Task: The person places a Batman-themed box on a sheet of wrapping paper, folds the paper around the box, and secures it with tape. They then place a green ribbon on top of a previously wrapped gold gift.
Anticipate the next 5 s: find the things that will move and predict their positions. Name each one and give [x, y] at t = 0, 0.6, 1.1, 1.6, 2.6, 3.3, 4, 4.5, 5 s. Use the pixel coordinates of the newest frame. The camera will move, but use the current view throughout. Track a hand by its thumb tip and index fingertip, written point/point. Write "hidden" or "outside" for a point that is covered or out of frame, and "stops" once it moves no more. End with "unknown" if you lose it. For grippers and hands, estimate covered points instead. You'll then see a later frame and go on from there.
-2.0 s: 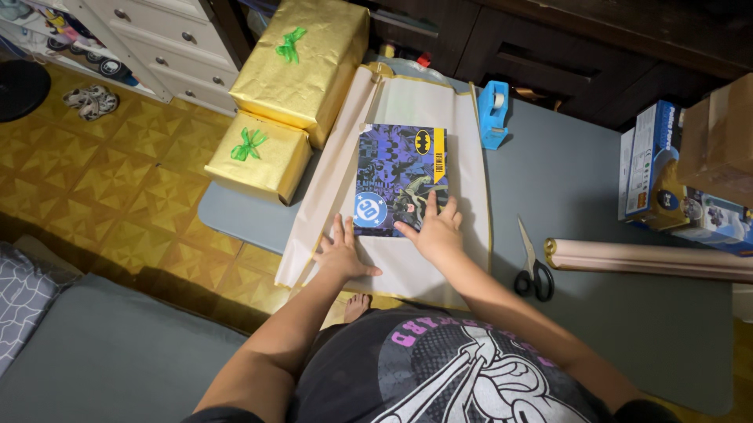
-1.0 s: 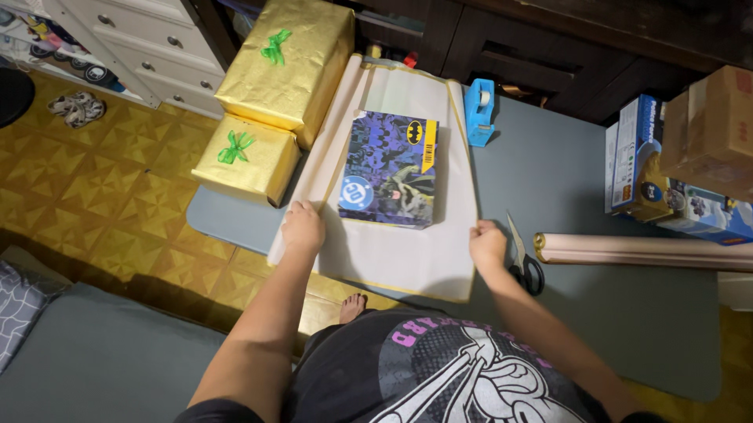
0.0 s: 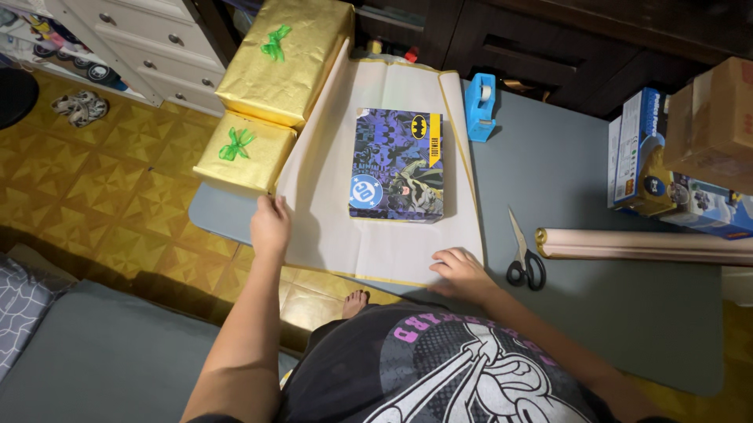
Batman-themed box: [398, 165] [398, 165] [406, 170] [412, 166] [409, 170] [423, 190] [431, 205] [437, 205] [439, 186]
gold-edged pale wrapping paper sheet: [386, 228] [386, 229] [389, 233] [376, 193] [379, 186] [403, 220] [407, 240] [417, 249] [422, 221]
left hand: [280, 198]/[272, 203] [286, 190]/[279, 191] [380, 210]/[376, 204] [396, 233]/[396, 212] [365, 182]/[341, 181] [469, 259]/[453, 261] [370, 239]/[372, 171] [392, 242]/[375, 180] [392, 206]/[368, 200]
right hand: [436, 290]/[433, 269] [426, 274]/[428, 249] [397, 244]/[396, 210] [415, 223]/[391, 199] [436, 193]/[453, 173] [465, 196]/[455, 168] [460, 268]/[479, 242] [488, 267]/[489, 256] [493, 218]/[496, 213]

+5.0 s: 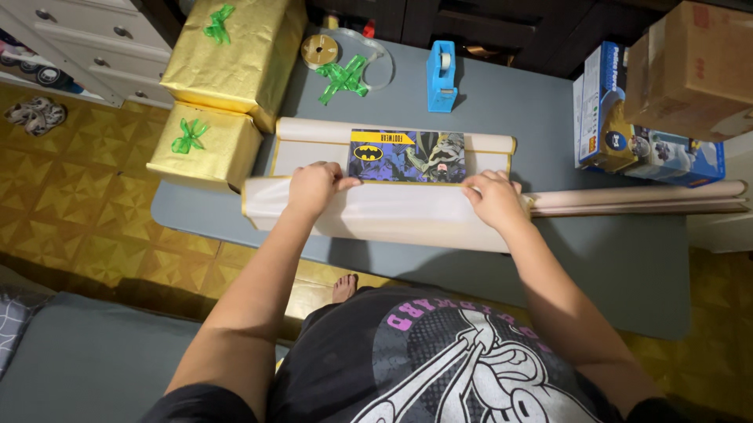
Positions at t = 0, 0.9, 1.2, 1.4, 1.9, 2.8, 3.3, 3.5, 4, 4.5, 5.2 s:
Batman-themed box: [407, 162] [416, 183] [415, 187] [417, 189] [417, 189] [417, 189] [423, 187] [422, 190] [425, 164] [428, 165] [441, 155]
gold-edged pale wrapping paper sheet: [394, 200] [382, 233] [380, 238] [384, 239] [335, 188] [332, 184] [391, 241] [391, 241] [394, 211] [354, 155] [377, 194]
roll of pale wrapping paper: [635, 200] [635, 200] [635, 200] [635, 200] [651, 205] [674, 219] [654, 228] stops
left hand: [361, 187]/[336, 183] [357, 130]/[368, 147] [376, 132]/[363, 125] [376, 123]/[368, 110] [507, 250]/[515, 246] [493, 267]/[506, 252] [392, 167]/[362, 156] [347, 152]/[342, 159] [365, 130]/[381, 149] [354, 145]/[372, 155] [356, 248]/[362, 233]
right hand: [464, 190]/[467, 184] [425, 172]/[455, 132] [454, 171]/[483, 147] [527, 192]/[538, 183] [528, 231]/[530, 220] [538, 247]/[551, 246] [483, 212]/[487, 202] [459, 205]/[470, 194] [459, 180]/[473, 173] [464, 181]/[473, 175] [481, 168]/[482, 167]

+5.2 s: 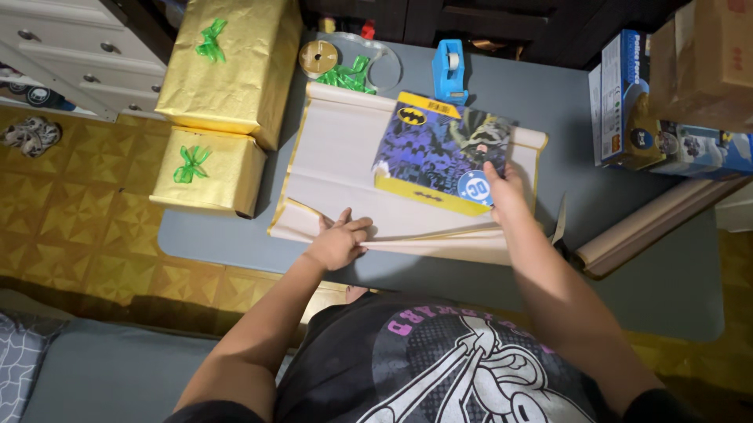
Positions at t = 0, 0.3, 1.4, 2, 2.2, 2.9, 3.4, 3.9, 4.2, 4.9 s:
Batman-themed box: [444, 153] [448, 152] [445, 154] [429, 183] [425, 182] [419, 204] [426, 207] [420, 197] stops
gold-edged pale wrapping paper sheet: [382, 202] [391, 211] [399, 216] [337, 190] [337, 190] [337, 190] [337, 190] [331, 194] [331, 198] [408, 227]
left hand: [364, 254]/[369, 238] [377, 253]/[360, 251] [387, 221]/[371, 193] [369, 223]/[342, 165] [364, 203]/[352, 170] [343, 172]/[349, 173] [358, 183]/[353, 170] [333, 217]/[335, 210] [343, 251]/[342, 238] [330, 190]/[329, 181]
right hand: [486, 164]/[486, 162] [490, 164]/[491, 162] [495, 177]/[492, 170] [477, 195]/[477, 187] [471, 195]/[470, 186] [462, 199]/[462, 190] [470, 192]/[470, 178] [470, 228]/[472, 220] [458, 260]/[460, 251] [479, 197]/[477, 191]

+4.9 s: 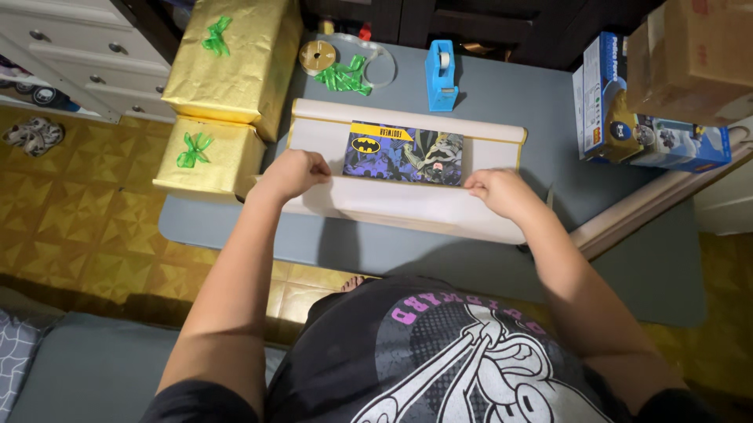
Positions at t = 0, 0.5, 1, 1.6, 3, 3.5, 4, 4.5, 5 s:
Batman-themed box: [404, 159] [404, 159] [404, 159] [404, 159] [403, 135] stops
gold-edged pale wrapping paper sheet: [398, 197] [401, 175] [398, 169] [400, 166] [392, 159] [381, 149] [377, 126] [373, 139] [363, 137]
left hand: [326, 181]/[325, 173] [327, 167]/[325, 162] [350, 172]/[352, 165] [398, 211]/[403, 184] [408, 171]/[389, 127] [406, 174]/[384, 133] [406, 173]/[378, 128] [300, 114]/[284, 120] [407, 201]/[391, 168]
right hand: [470, 190]/[469, 185] [467, 184]/[463, 184] [415, 212]/[415, 186] [420, 194]/[420, 170] [423, 172]/[428, 145] [454, 128]/[453, 117] [411, 137]/[412, 121] [389, 160]/[405, 117] [394, 135]/[395, 106]

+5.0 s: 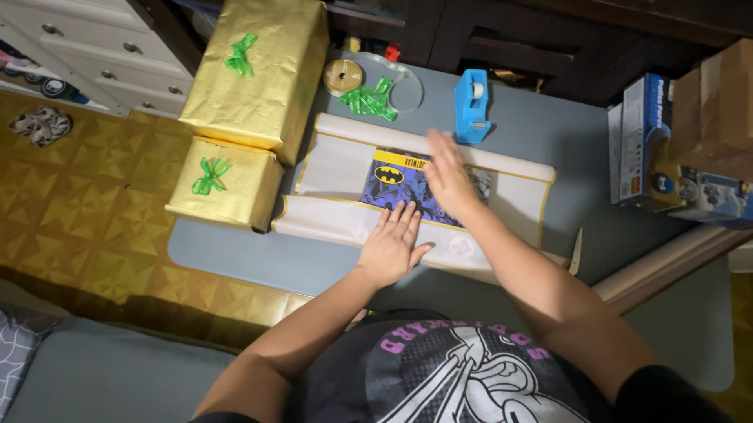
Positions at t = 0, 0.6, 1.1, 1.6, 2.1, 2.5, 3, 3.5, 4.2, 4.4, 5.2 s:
gold-edged pale wrapping paper sheet: [418, 233] [426, 230] [424, 231] [428, 231] [423, 225] [432, 224] [428, 223] [426, 225] [432, 222] [433, 227] [435, 228]
left hand: [432, 245]/[416, 207] [438, 254]/[418, 206] [438, 255]/[417, 206] [439, 253]/[418, 202] [364, 160]/[359, 161] [443, 230]/[432, 191] [441, 229]/[429, 185] [440, 230]/[427, 184] [443, 227]/[423, 184] [447, 225]/[418, 174] [445, 225]/[430, 178]
right hand: [421, 171]/[424, 141] [390, 180]/[386, 159] [508, 153]/[539, 147] [500, 179]/[516, 160] [435, 232]/[441, 200] [464, 205]/[470, 184] [499, 172]/[484, 154] [488, 156]/[487, 154] [506, 190]/[504, 189] [503, 204]/[499, 198] [452, 223]/[460, 197]

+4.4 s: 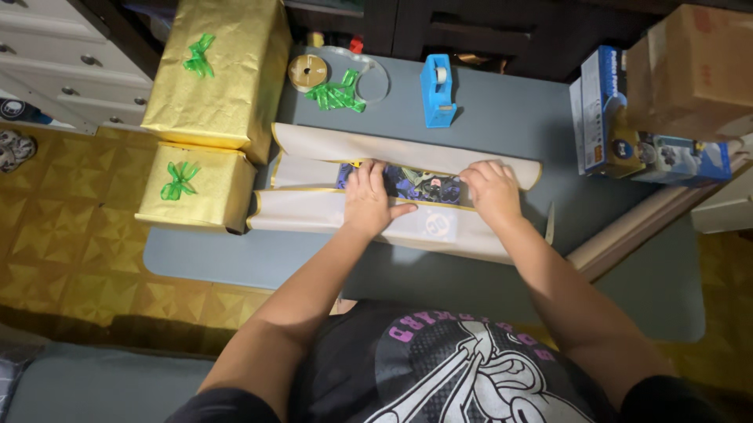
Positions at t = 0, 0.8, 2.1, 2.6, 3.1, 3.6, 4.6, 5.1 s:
Batman-themed box: [406, 186] [406, 186] [406, 186] [406, 186] [406, 186] [400, 188] [414, 195] [419, 199]
gold-edged pale wrapping paper sheet: [402, 211] [404, 213] [397, 210] [395, 209] [397, 217] [323, 184] [356, 210] [356, 204]
left hand: [415, 209]/[383, 161] [414, 209]/[395, 164] [338, 202]/[285, 191] [351, 195]/[301, 177] [366, 221]/[325, 154] [325, 248]/[325, 231] [338, 262]/[335, 254] [290, 210]/[266, 199]
right hand: [468, 183]/[463, 177] [420, 206]/[426, 179] [407, 208]/[417, 178] [406, 208]/[417, 179] [420, 197]/[417, 185] [417, 172]/[432, 148] [456, 207]/[458, 225] [454, 223]/[444, 235]

